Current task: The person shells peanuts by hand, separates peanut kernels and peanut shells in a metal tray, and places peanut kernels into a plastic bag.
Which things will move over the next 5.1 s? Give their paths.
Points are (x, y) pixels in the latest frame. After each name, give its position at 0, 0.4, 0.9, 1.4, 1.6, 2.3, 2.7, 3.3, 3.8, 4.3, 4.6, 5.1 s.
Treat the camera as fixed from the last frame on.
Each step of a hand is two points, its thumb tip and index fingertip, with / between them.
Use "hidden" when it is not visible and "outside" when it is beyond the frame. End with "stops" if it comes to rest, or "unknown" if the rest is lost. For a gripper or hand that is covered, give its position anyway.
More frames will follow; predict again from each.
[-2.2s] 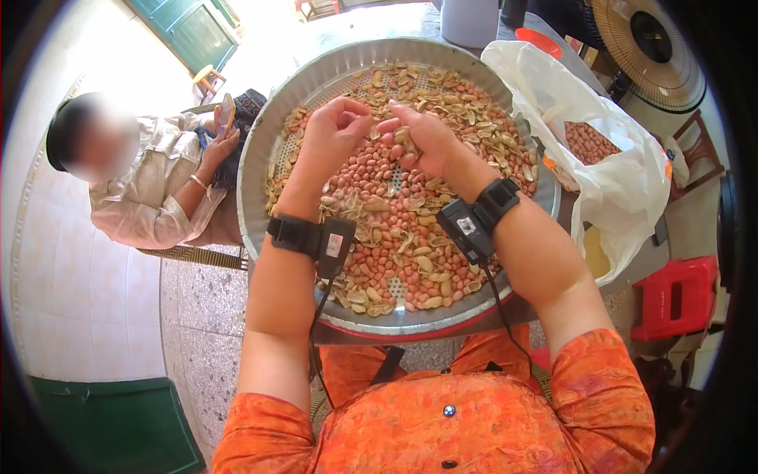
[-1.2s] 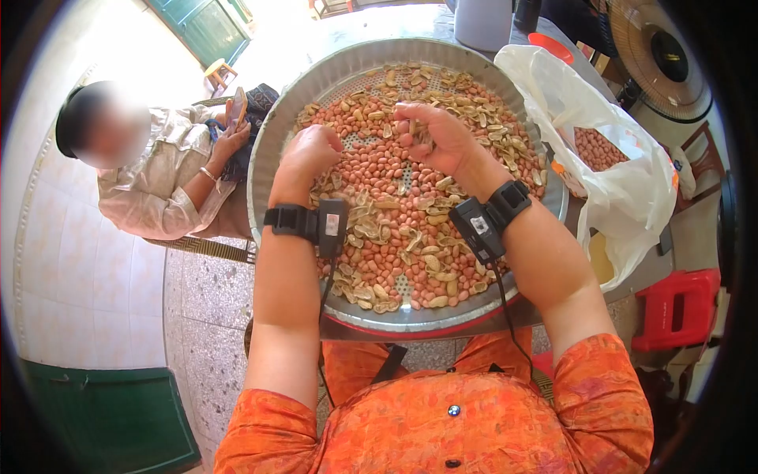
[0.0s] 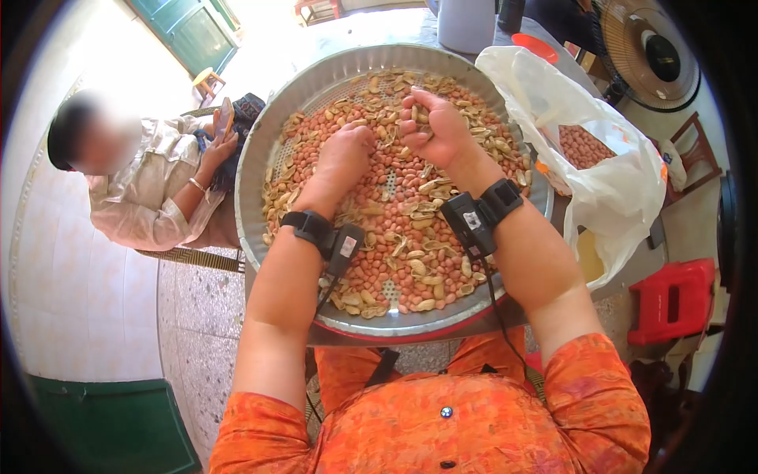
handful of peanut shells: (422, 120) (420, 118) (409, 129) (405, 135) (403, 135) (400, 138) (398, 140) (386, 143) (383, 148) (383, 148) (381, 148) (380, 143)
left hand: (367, 141)/(372, 134) (386, 142)/(399, 130) (369, 140)/(363, 138) (347, 117)/(347, 133) (352, 130)/(355, 134) (361, 133)/(360, 137) (358, 122)/(357, 129) (364, 109)/(383, 117) (368, 110)/(389, 124) (367, 111)/(386, 128) (365, 112)/(384, 130) (367, 115)/(400, 128)
right hand: (415, 87)/(408, 100) (416, 84)/(413, 96) (405, 93)/(402, 108) (397, 100)/(397, 115) (396, 100)/(396, 116) unknown

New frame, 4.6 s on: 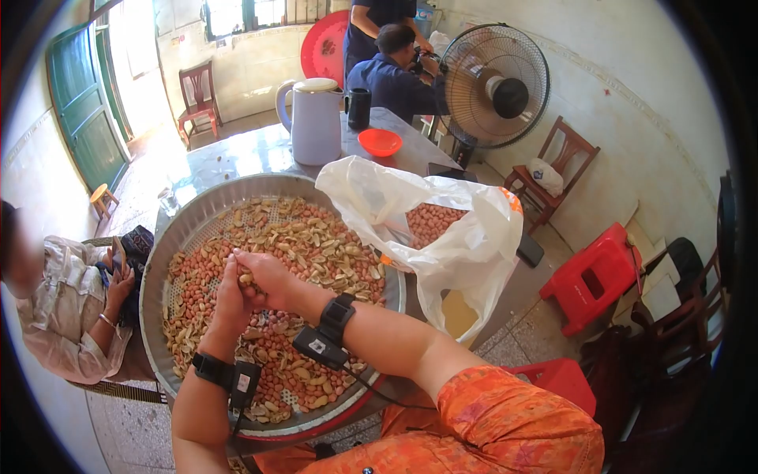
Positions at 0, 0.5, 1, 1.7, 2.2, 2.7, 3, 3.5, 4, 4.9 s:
handful of peanut shells: (246, 282) (245, 277) hidden hidden hidden hidden hidden (169, 282) (151, 467) hidden
left hand: (228, 253)/(246, 266) (231, 254)/(259, 260) (206, 268)/(225, 254) (222, 254)/(238, 249) (239, 263)/(249, 263) (238, 264)/(250, 264) (239, 263)/(251, 265) (153, 250)/(168, 258) (131, 445)/(141, 447) (121, 434)/(127, 437)
right hand: (238, 247)/(235, 265) (239, 251)/(238, 261) (217, 275)/(212, 261) (222, 267)/(223, 240) (233, 268)/(239, 263) (233, 269)/(236, 261) (234, 268)/(238, 262) (249, 260)/(247, 255) (253, 236)/(254, 239) (256, 240)/(263, 239)

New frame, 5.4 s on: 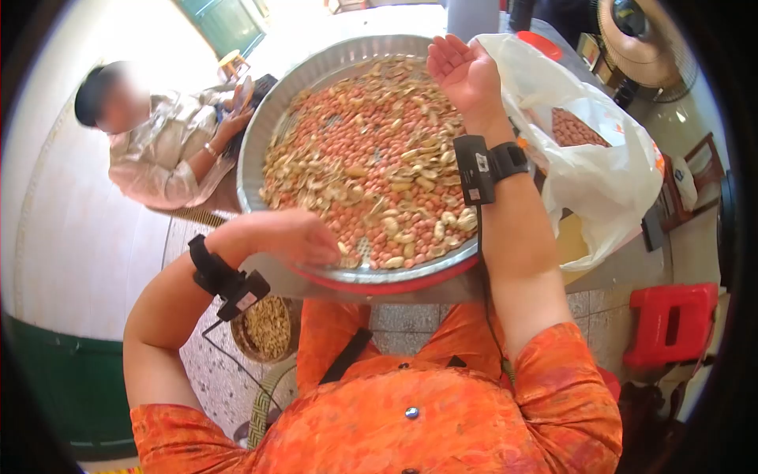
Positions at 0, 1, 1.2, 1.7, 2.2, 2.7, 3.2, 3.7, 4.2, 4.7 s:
left hand: (334, 251)/(336, 249) (432, 67)/(420, 65) (471, 104)/(471, 92) (418, 163)/(426, 139) (294, 200)/(297, 145) (341, 227)/(368, 168) (378, 104)/(380, 106) (395, 158)/(405, 150) (352, 106)/(358, 107) (353, 121)/(351, 111)
right hand: (471, 40)/(444, 36) (453, 30)/(441, 35) (448, 30)/(435, 33) (426, 59)/(428, 62) (440, 195)/(461, 135) (389, 223)/(383, 169) (374, 62)/(376, 60) outside (365, 99)/(360, 101) (397, 94)/(397, 89)

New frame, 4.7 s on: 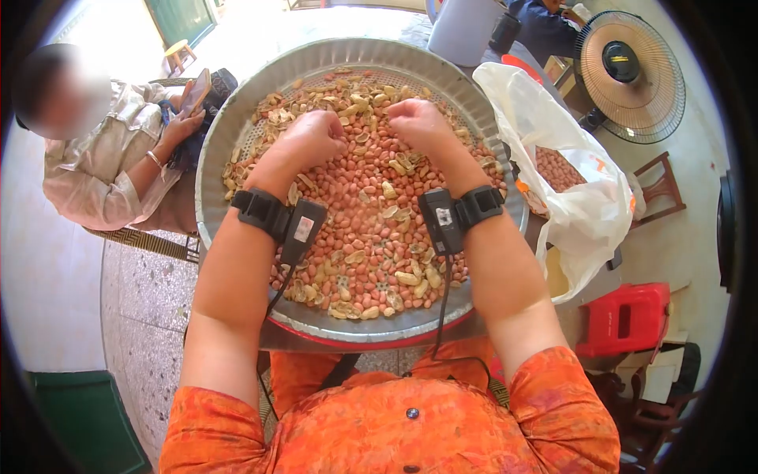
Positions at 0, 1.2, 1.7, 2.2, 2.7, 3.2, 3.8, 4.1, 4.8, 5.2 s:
handful of peanut kernels: hidden (359, 115) (365, 122) (373, 126) hidden hidden hidden hidden hidden hidden
left hand: (340, 141)/(336, 127) (328, 109)/(352, 88) (343, 105)/(356, 90) (352, 102)/(356, 82) (354, 106)/(351, 76) (360, 98)/(362, 69) (369, 96)/(365, 91) (329, 70)/(330, 76) (152, 308)/(148, 305) (268, 159)/(265, 151)
right hand: (395, 115)/(390, 107) (395, 122)/(365, 101) (382, 107)/(366, 104) (374, 103)/(371, 114) (361, 114)/(353, 111) (374, 96)/(365, 98) (387, 92)/(377, 96) (387, 109)/(387, 109) (367, 150)/(364, 146) (386, 120)/(379, 116)

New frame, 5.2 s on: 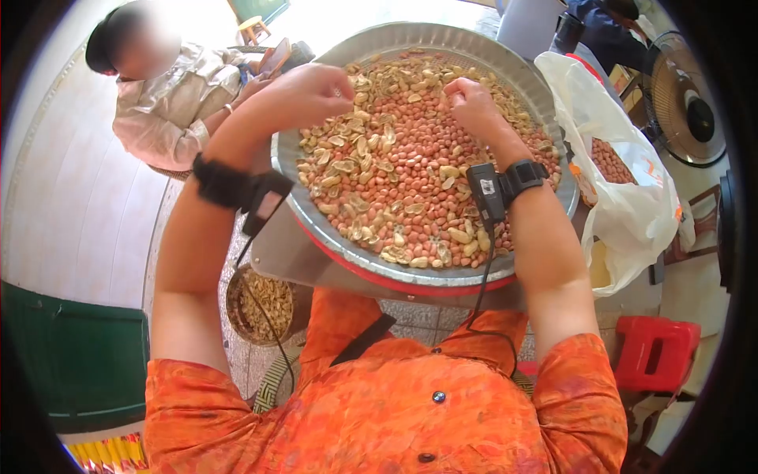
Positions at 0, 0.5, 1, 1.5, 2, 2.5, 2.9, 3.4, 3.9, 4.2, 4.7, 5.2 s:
left hand: (347, 103)/(344, 98) (364, 121)/(366, 115) (446, 124)/(445, 121) (407, 113)/(406, 107) (423, 61)/(431, 81) (411, 79)/(403, 72) (444, 110)/(441, 104) (377, 58)/(379, 52) (419, 47)/(417, 47) (465, 85)/(475, 82) (444, 101)/(447, 99) (426, 106)/(429, 104)
right hand: (454, 92)/(447, 89) (456, 83)/(458, 83) (470, 67)/(472, 73) (467, 69)/(467, 76) (478, 52)/(468, 54) (465, 104)/(477, 86) (481, 95)/(482, 87) (487, 94)/(491, 88) (489, 86)/(485, 82) (492, 83)/(487, 75) (462, 113)/(455, 100) (460, 98)/(457, 94)

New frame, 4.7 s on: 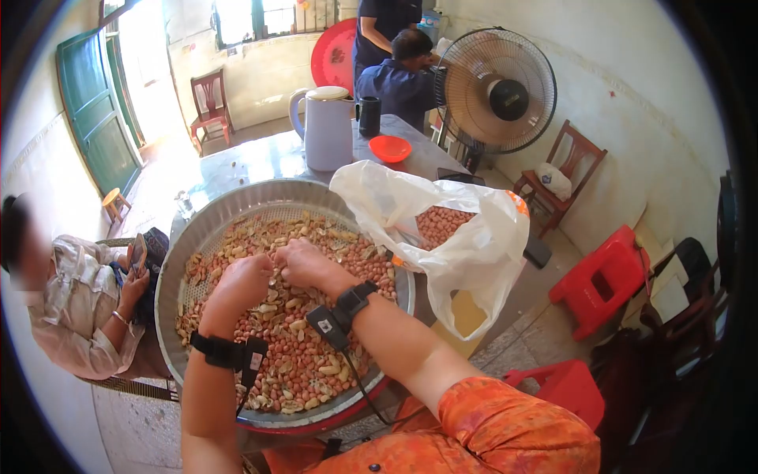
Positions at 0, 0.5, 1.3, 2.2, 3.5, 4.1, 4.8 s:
left hand: (264, 275)/(267, 269) (256, 280)/(258, 275) (262, 283)/(259, 278) (254, 275)/(247, 271) stops
right hand: (287, 268)/(279, 259) (281, 257)/(278, 254) (272, 258)/(273, 251) (271, 255)/(272, 250) (272, 260)/(271, 254) stops

